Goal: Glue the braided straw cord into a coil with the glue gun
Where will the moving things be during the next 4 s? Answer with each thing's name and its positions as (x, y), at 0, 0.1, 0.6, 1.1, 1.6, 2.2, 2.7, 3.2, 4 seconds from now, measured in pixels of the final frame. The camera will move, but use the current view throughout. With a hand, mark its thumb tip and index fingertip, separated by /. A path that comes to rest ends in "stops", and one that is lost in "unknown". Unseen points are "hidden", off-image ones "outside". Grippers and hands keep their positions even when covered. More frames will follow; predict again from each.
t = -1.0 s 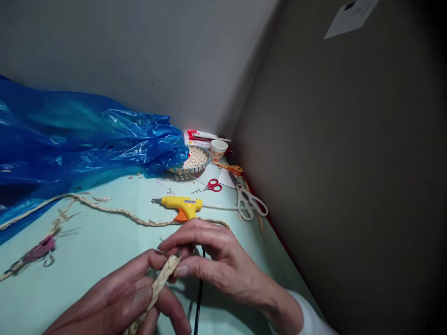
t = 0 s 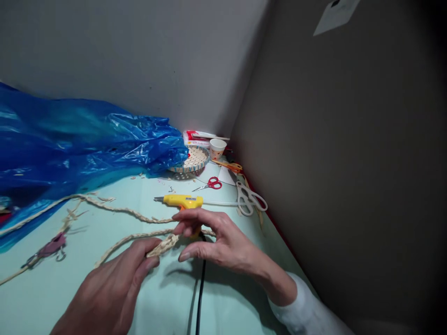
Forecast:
braided straw cord: (163, 247) (164, 246) (169, 249) (170, 248) (168, 244) (165, 242) (168, 254) (168, 249) (162, 259)
left hand: (152, 260)/(160, 245) (151, 264)/(162, 244) (146, 271)/(165, 251) (128, 270)/(159, 249) (135, 267)/(160, 244) (144, 261)/(163, 243) (146, 268)/(166, 252) (156, 264)/(168, 247) (157, 263)/(168, 257)
right hand: (170, 265)/(169, 221) (168, 266)/(167, 233) (163, 257)/(167, 245) (166, 245)/(173, 246) (167, 242)/(177, 247) (166, 250)/(168, 234) (169, 260)/(169, 260) (167, 266)/(164, 244) (175, 263)/(166, 267)

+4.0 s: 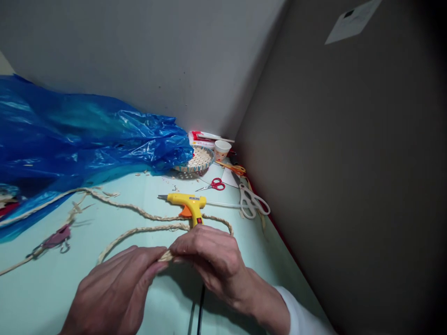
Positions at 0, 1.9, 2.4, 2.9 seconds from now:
braided straw cord: (166, 256) hidden (172, 237) (170, 235)
right hand: (181, 261)/(171, 264) (201, 211)/(203, 228) (193, 220)/(194, 224) (208, 203)/(212, 224)

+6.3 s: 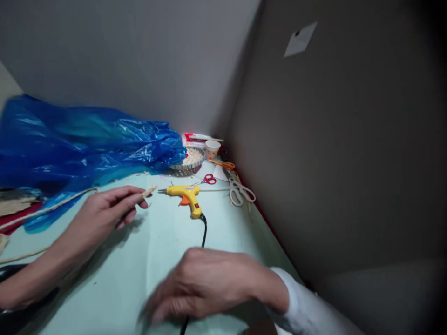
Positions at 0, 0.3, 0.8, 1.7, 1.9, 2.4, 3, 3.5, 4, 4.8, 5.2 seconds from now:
braided straw cord: (148, 192) (165, 206) (166, 212) (168, 219) (162, 211) (168, 221) (168, 221) (158, 222) (157, 227) (159, 222) (162, 218)
left hand: (150, 194)/(150, 201) (158, 208)/(162, 210) (157, 212)/(158, 194) (159, 218)/(160, 205) (153, 218)/(153, 205) (158, 229)/(160, 220) (156, 224)/(155, 206) (158, 229)/(157, 209) (152, 235)/(156, 235) (154, 228)/(148, 238) (150, 227)/(149, 232)
right hand: (153, 299)/(155, 307) (173, 203)/(175, 209) (167, 209)/(170, 218) (174, 217)/(172, 221) (164, 236)/(161, 207) (189, 187)/(195, 192) (179, 198)/(193, 213) (165, 220)/(165, 219) (161, 230)/(161, 229) (164, 212)/(169, 222) (173, 204)/(176, 214)

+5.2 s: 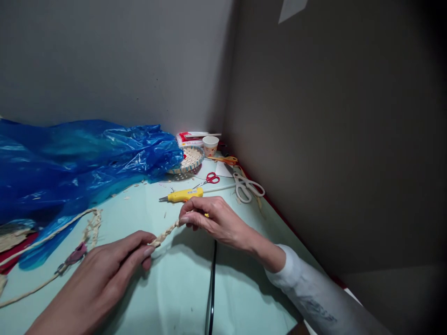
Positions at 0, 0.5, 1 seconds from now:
braided straw cord: (166, 234) (166, 224) (167, 225)
left hand: (154, 247)/(154, 250) (152, 233)/(156, 233) (159, 234)/(157, 251)
right hand: (175, 218)/(180, 228) (177, 214)/(180, 221) (178, 211)/(179, 215)

